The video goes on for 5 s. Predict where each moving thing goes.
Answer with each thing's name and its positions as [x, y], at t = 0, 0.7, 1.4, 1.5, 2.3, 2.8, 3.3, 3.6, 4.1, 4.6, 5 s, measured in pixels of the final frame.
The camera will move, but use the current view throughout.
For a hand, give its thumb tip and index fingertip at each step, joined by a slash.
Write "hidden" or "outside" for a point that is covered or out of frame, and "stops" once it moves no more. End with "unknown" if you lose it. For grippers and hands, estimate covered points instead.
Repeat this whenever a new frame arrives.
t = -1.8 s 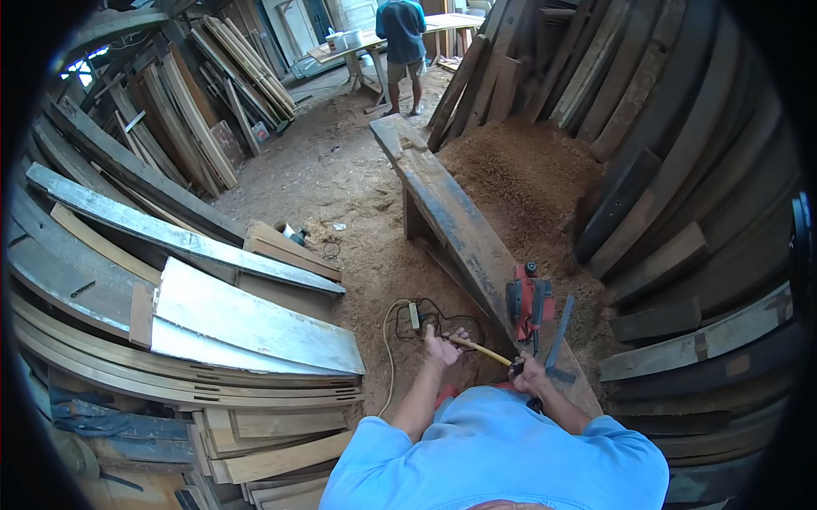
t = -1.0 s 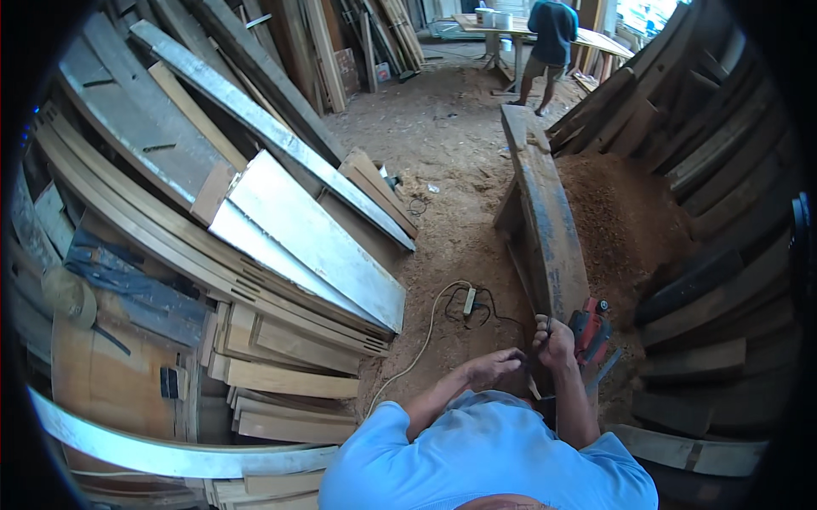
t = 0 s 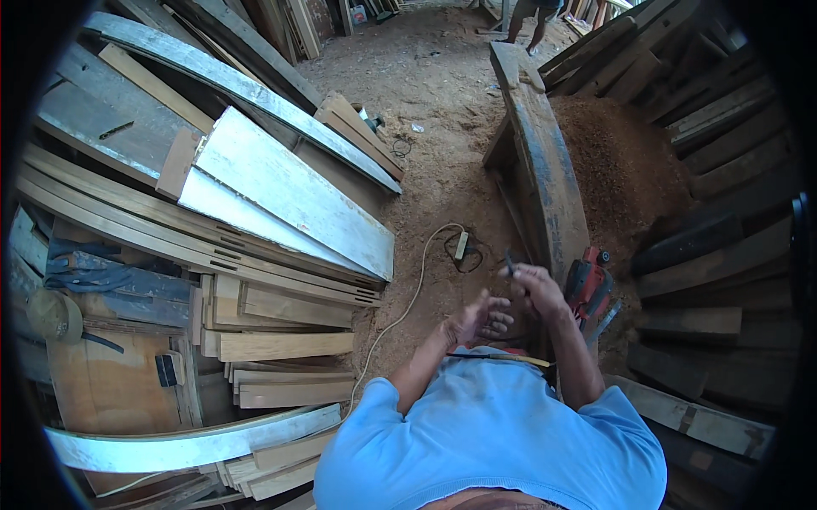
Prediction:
cream power strip: [461, 245] [461, 245] [473, 264] [475, 267] [475, 272] [483, 291] [470, 298] [467, 300] [445, 327] [450, 328] [371, 366]
black power cord with blue plug and yellow tape: [492, 356] [519, 308] [517, 292] [552, 303] [502, 334] [472, 317] [509, 316] [494, 311] [473, 333] [466, 325] [543, 286]
left hand: [481, 287]/[508, 309] [518, 343]/[513, 349] [501, 283]/[508, 292] [524, 331]/[527, 338] [477, 283]/[489, 284] [448, 269]/[475, 279] [501, 346]/[501, 346] [485, 350]/[487, 346] [457, 313]/[465, 318] [461, 316]/[468, 310] [375, 375]/[372, 363]
right hand: [517, 274]/[504, 278] [535, 247]/[518, 253] [513, 265]/[487, 280] [521, 249]/[498, 259] [499, 297]/[480, 314] [472, 336]/[464, 341] [497, 283]/[488, 296] [484, 304]/[487, 315] [458, 336]/[462, 331] [461, 334]/[467, 333] [544, 295]/[547, 296]

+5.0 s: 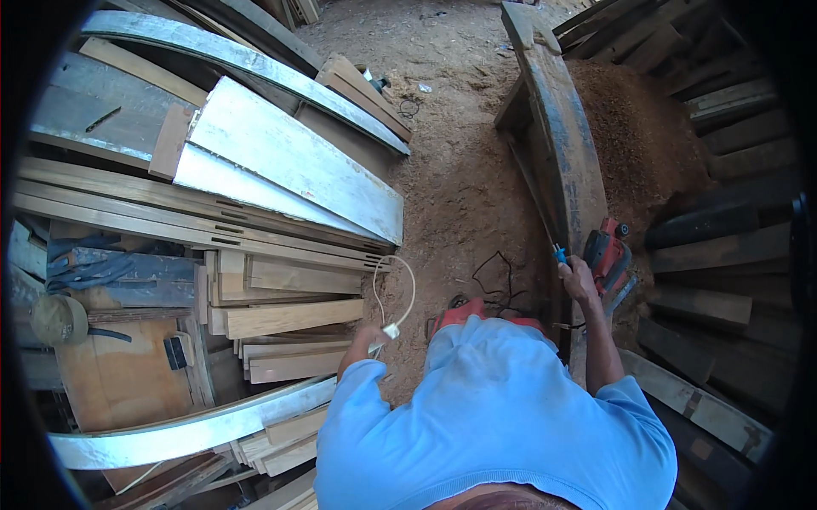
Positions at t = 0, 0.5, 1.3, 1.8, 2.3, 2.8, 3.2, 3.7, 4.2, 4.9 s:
red electric hand planer: [606, 256] [606, 256] [610, 266] [599, 257] [607, 260] [617, 292] [602, 286] [576, 268] [573, 262] [598, 269]
black power cord with blue plug and yellow tape: [563, 260] [557, 264] [641, 330] stops
small metal socket wrench: hidden hidden hidden [574, 415] [579, 412] [602, 352] [589, 346] [599, 338] [596, 331] [605, 286]
left hand: [387, 345]/[384, 333] [427, 298]/[420, 289] [603, 264]/[596, 239] [595, 257]/[586, 232] [606, 259]/[597, 236] [601, 276]/[597, 274] [590, 261]/[585, 259] [567, 242]/[564, 236] [560, 225]/[554, 218] [604, 257]/[595, 234]
right hand: [561, 265]/[563, 266] [524, 268]/[531, 259] [583, 419]/[577, 423] [570, 412]/[574, 421] [577, 404]/[582, 407] [601, 354]/[603, 351] [578, 354]/[578, 348] [600, 340]/[595, 342] [598, 335]/[591, 329] [607, 291]/[605, 286]

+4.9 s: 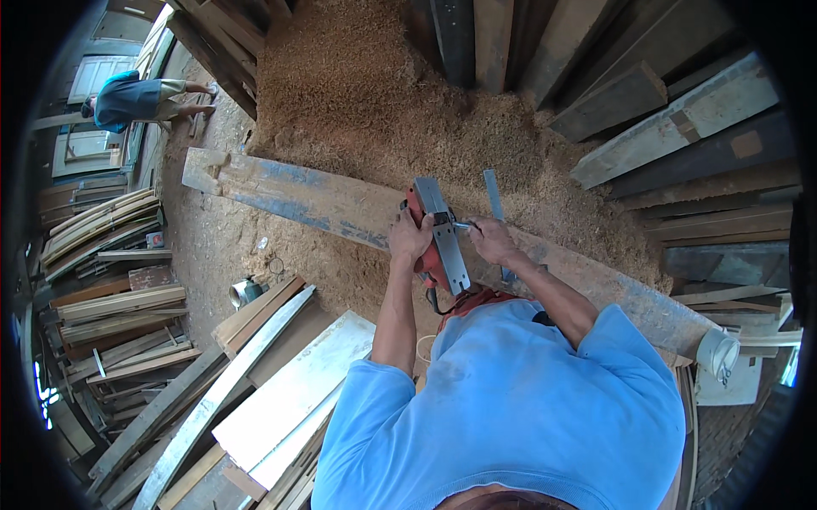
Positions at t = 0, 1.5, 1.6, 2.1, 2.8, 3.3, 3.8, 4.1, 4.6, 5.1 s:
small metal socket wrench: [463, 226] [450, 226] [450, 225] [447, 225] [447, 225] [448, 224] [449, 222] [451, 220] [472, 210] [479, 214]
right hand: [470, 229]/[466, 222] [452, 218]/[458, 220] [453, 220]/[459, 221] [453, 231]/[454, 225] [446, 226]/[449, 222] [450, 234]/[450, 229] [449, 219]/[456, 223] [450, 218]/[457, 221] [476, 211]/[477, 207] [482, 218]/[483, 210]

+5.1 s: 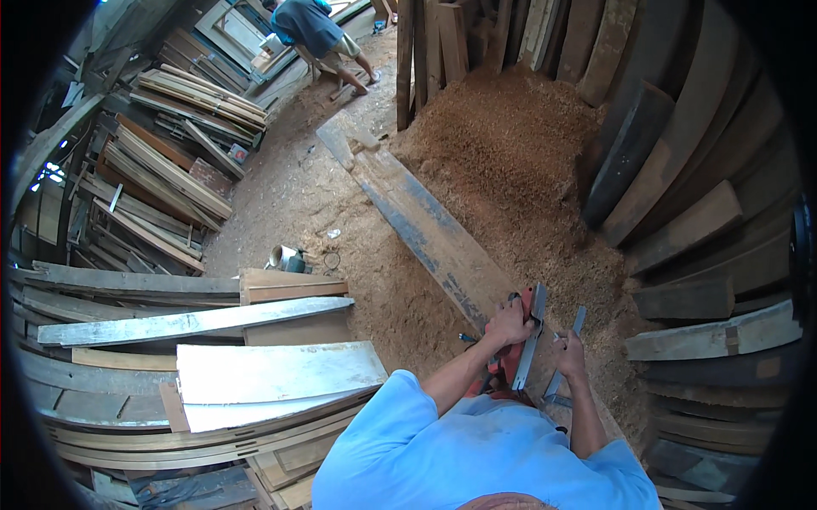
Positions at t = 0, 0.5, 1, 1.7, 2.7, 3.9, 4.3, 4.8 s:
small metal socket wrench: [557, 335] [548, 340] [547, 335] [536, 334] hidden [533, 327] [536, 330] [539, 336]
right hand: [558, 340]/[560, 334] [553, 348]/[553, 340] [555, 338]/[558, 335] [539, 338]/[537, 327] [540, 325]/[538, 332] [535, 327]/[537, 329] [539, 326]/[539, 331] [541, 342]/[544, 336]

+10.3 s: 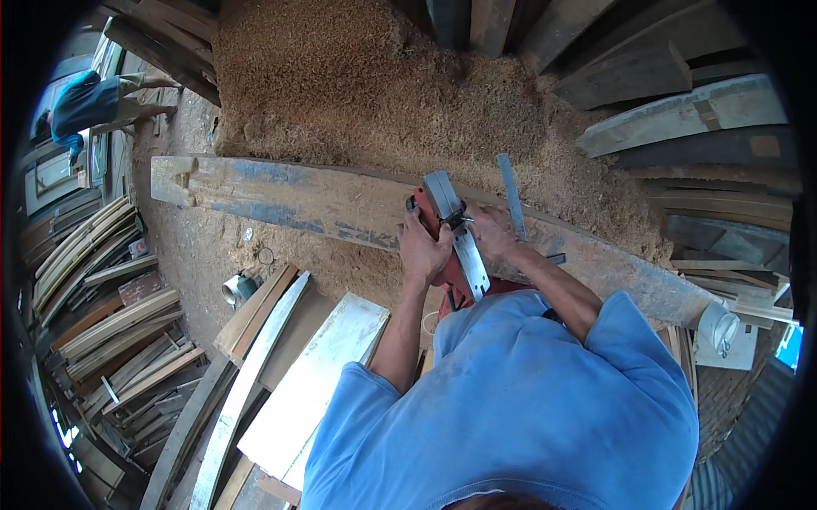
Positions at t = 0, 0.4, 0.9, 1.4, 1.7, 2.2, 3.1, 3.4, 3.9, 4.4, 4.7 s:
small metal socket wrench: [465, 218] [464, 217] [486, 211] [485, 213] [479, 216] [464, 226] [456, 223] [470, 219] [463, 218] [471, 218] [463, 217]
left hand: [445, 230]/[415, 211] [446, 232]/[416, 211] [444, 225]/[413, 206] [443, 225]/[407, 201] [440, 222]/[403, 200] [431, 216]/[410, 200] [433, 222]/[415, 205] [441, 220]/[415, 203] stops
right hand: [471, 226]/[473, 217] [465, 211]/[471, 213] [489, 214]/[491, 207] [488, 221]/[487, 208] [489, 223]/[486, 212] [470, 233]/[467, 224] [458, 218]/[456, 226] [468, 223]/[469, 216] [460, 215]/[464, 215] [477, 224]/[479, 216] [463, 222]/[468, 216]

